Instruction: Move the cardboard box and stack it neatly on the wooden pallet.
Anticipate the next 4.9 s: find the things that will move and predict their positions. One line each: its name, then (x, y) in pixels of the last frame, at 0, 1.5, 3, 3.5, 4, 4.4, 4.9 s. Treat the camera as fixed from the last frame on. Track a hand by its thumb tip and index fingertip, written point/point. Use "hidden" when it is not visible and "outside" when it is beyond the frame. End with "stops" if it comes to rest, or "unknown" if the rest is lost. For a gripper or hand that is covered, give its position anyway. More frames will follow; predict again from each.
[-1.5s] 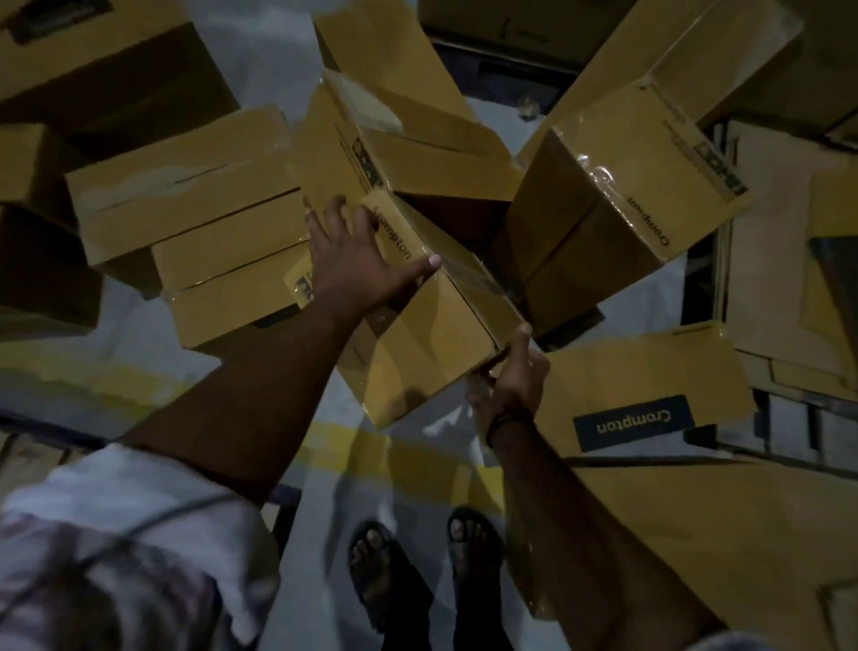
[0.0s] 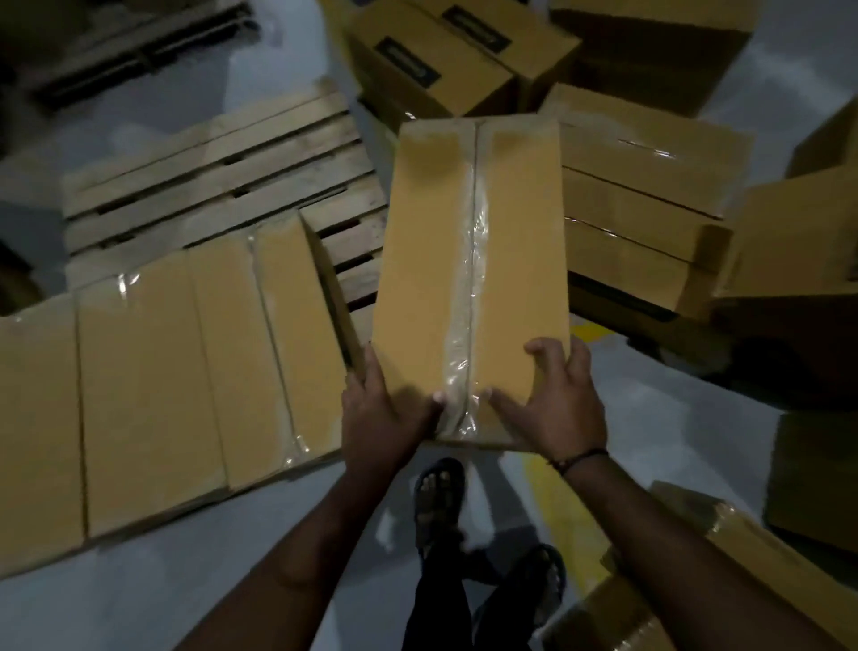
taped brown Crompton cardboard box: (472, 275) (389, 291) (345, 262) (381, 330) stops
left hand: (445, 394)/(362, 343) (361, 398)/(338, 348) (358, 367)/(325, 310) (420, 178)/(348, 142) outside outside outside
right hand: (489, 391)/(528, 352) (441, 318)/(453, 296) (366, 305)/(397, 254) (480, 158)/(490, 115) outside outside outside

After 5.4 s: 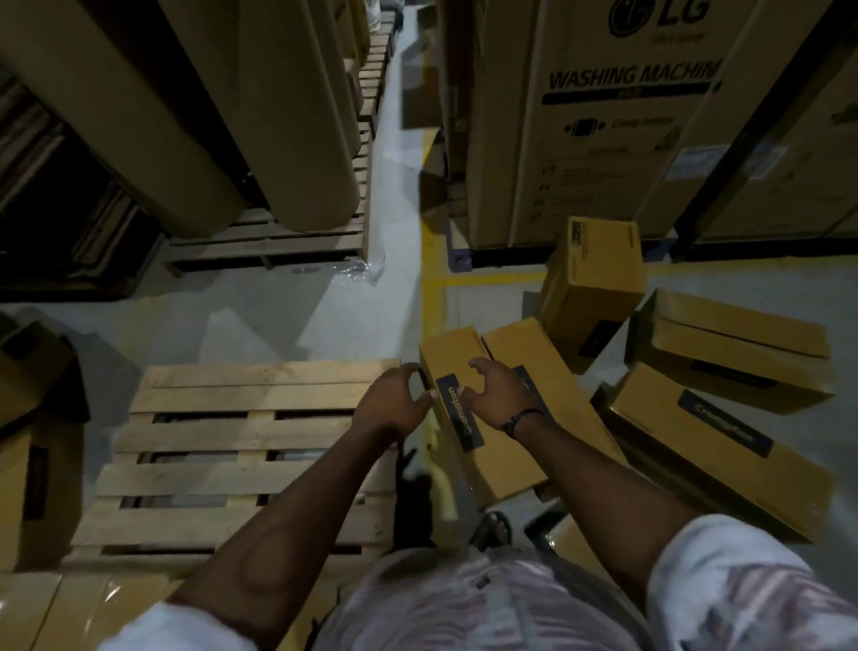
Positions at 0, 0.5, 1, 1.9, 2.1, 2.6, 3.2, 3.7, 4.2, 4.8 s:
taped brown Crompton cardboard box: (480, 419) (480, 419) (480, 419) (480, 419) (480, 419) (480, 419) (480, 419) (502, 358) (456, 341) (443, 330)
left hand: (436, 389)/(415, 363) (438, 302)/(421, 284) (430, 203)/(422, 192) (492, 139)/(502, 135) (494, 131)/(507, 129) (477, 169)/(494, 177) (471, 231)/(483, 237) (500, 298)/(519, 300) (463, 310)/(486, 313) (455, 290)/(478, 298)
right hand: (461, 387)/(469, 359) (468, 304)/(478, 288) (466, 213)/(484, 209) (508, 198)/(527, 207) (508, 188)/(526, 200) (484, 205)/(496, 228) (449, 237)/(450, 257) (451, 288)/(448, 302) (441, 297)/(428, 313) (420, 289)/(409, 304)

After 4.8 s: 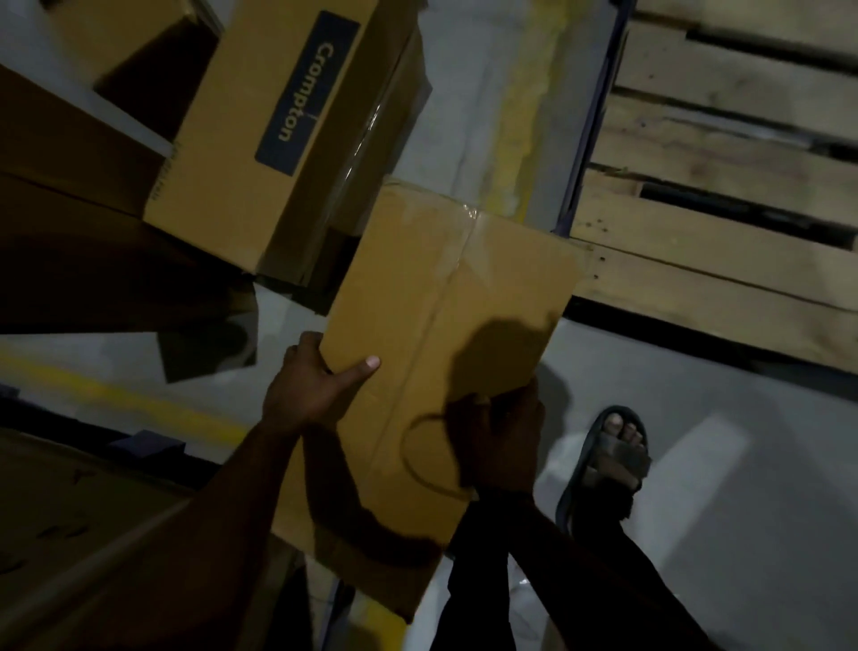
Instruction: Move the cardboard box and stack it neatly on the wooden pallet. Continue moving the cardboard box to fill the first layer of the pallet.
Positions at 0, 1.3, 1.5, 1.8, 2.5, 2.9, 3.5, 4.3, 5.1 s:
taped brown Crompton cardboard box: (429, 383) (656, 153) (654, 130) (687, 41) (643, 80) (642, 79) (653, 70) (655, 75) (694, 85)
left hand: (380, 358)/(332, 342) (707, 270)/(671, 133) (723, 245)/(708, 100) (715, 165)/(730, 10) (666, 182)/(659, 68) (660, 183)/(653, 73) (655, 176)/(657, 60) (653, 165)/(659, 76) (640, 115)/(619, 72)
right hand: (478, 385)/(520, 360) (766, 276)/(857, 188) (783, 247)/outside (803, 173)/outside (777, 195)/(857, 87) (775, 202)/(851, 106) (776, 191)/(857, 95) (778, 186)/(833, 94) (731, 161)/(814, 118)

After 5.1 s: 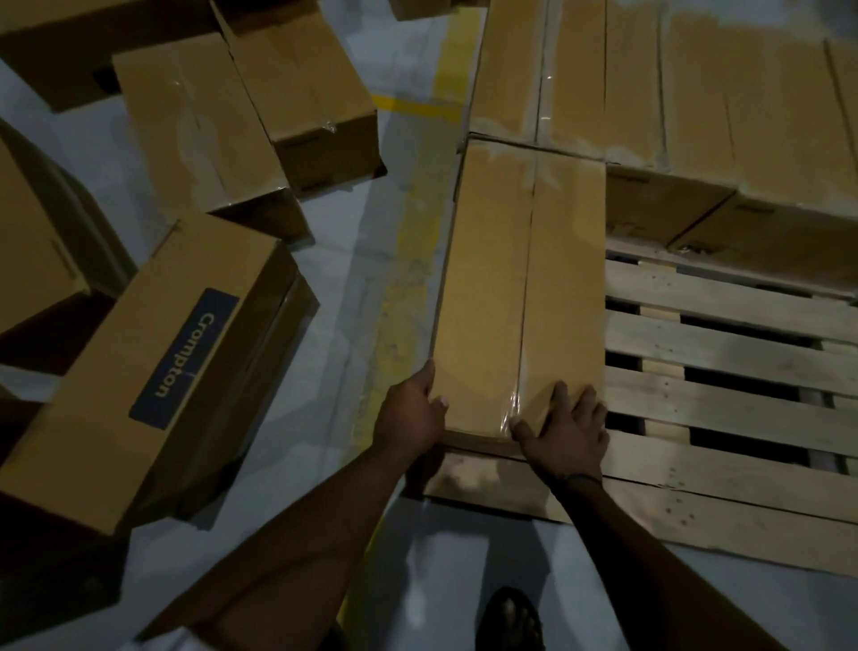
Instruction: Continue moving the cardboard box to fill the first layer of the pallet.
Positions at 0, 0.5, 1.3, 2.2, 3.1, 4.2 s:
taped brown Crompton cardboard box: (523, 295) (528, 297) (500, 291) stops
taped brown Crompton cardboard box: (161, 376) (161, 376) (197, 351) (323, 396) (256, 354) (793, 381)
left hand: (443, 394)/(428, 357) (309, 375)/(320, 369) (119, 371)/(79, 364) (252, 414)/(223, 367) (179, 349)/(103, 200) outside/(854, 266)
right hand: (515, 418)/(563, 383) (369, 394)/(402, 359) (187, 418)/(228, 376) (302, 421)/(360, 402) (234, 333)/(334, 271) outside

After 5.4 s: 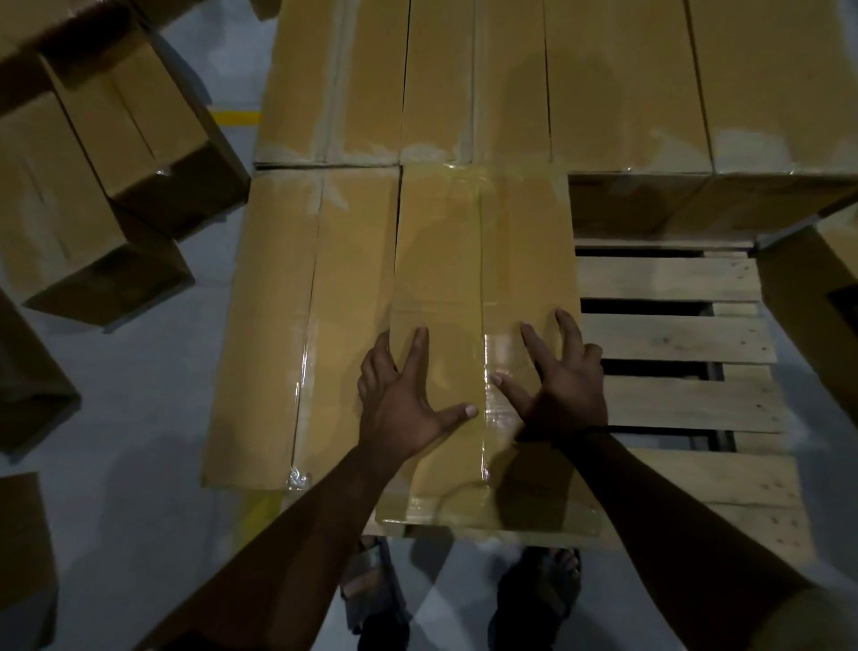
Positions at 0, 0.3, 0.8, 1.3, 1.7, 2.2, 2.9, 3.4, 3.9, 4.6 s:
taped brown Crompton cardboard box: (485, 342) (476, 333) (476, 325) (478, 325) (479, 328) (478, 337) (477, 335) (477, 339) (469, 340) (382, 392)
left hand: (477, 407)/(418, 324) (467, 399)/(412, 323) (461, 394)/(411, 327) (460, 394)/(416, 333) (442, 433)/(426, 360) (424, 508)/(420, 408) (416, 505)/(412, 411) (420, 497)/(419, 405) (407, 497)/(408, 415) outside
right hand: (499, 381)/(530, 329) (494, 375)/(520, 326) (489, 384)/(516, 325) (485, 371)/(514, 312) (474, 485)/(522, 406) (513, 496)/(529, 441) (506, 461)/(561, 437) (448, 488)/(489, 432) (451, 476)/(471, 425) outside

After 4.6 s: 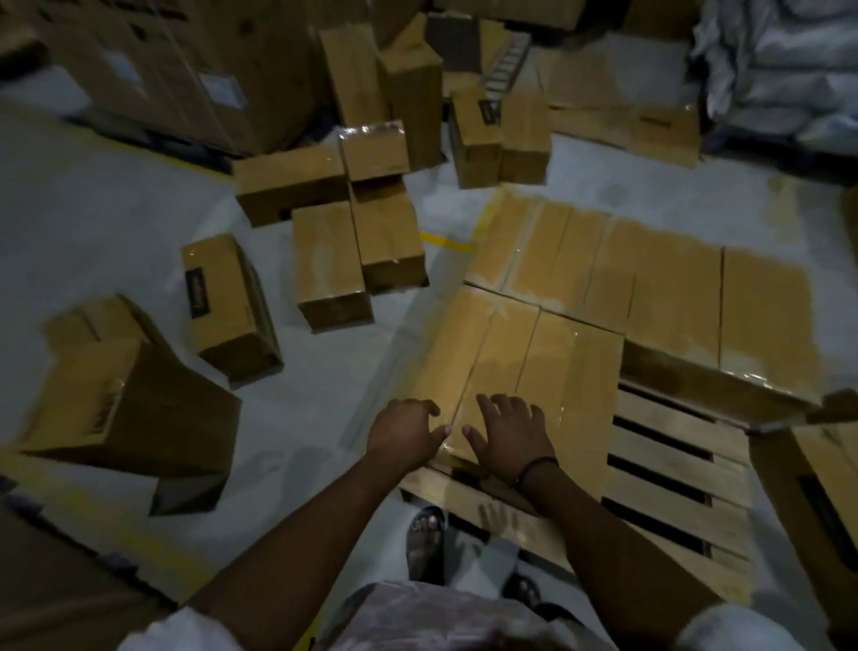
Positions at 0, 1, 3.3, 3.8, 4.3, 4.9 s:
taped brown Crompton cardboard box: (131, 409) (131, 409) (155, 393) (159, 408) (240, 384) (551, 404)
left hand: (448, 428)/(434, 411) (163, 506)/(159, 498) unknown
right hand: (465, 429)/(479, 398) (208, 458)/(216, 413) (100, 364)/(103, 344) (157, 398)/(141, 354) (265, 398)/(266, 335) (597, 448)/(624, 400)

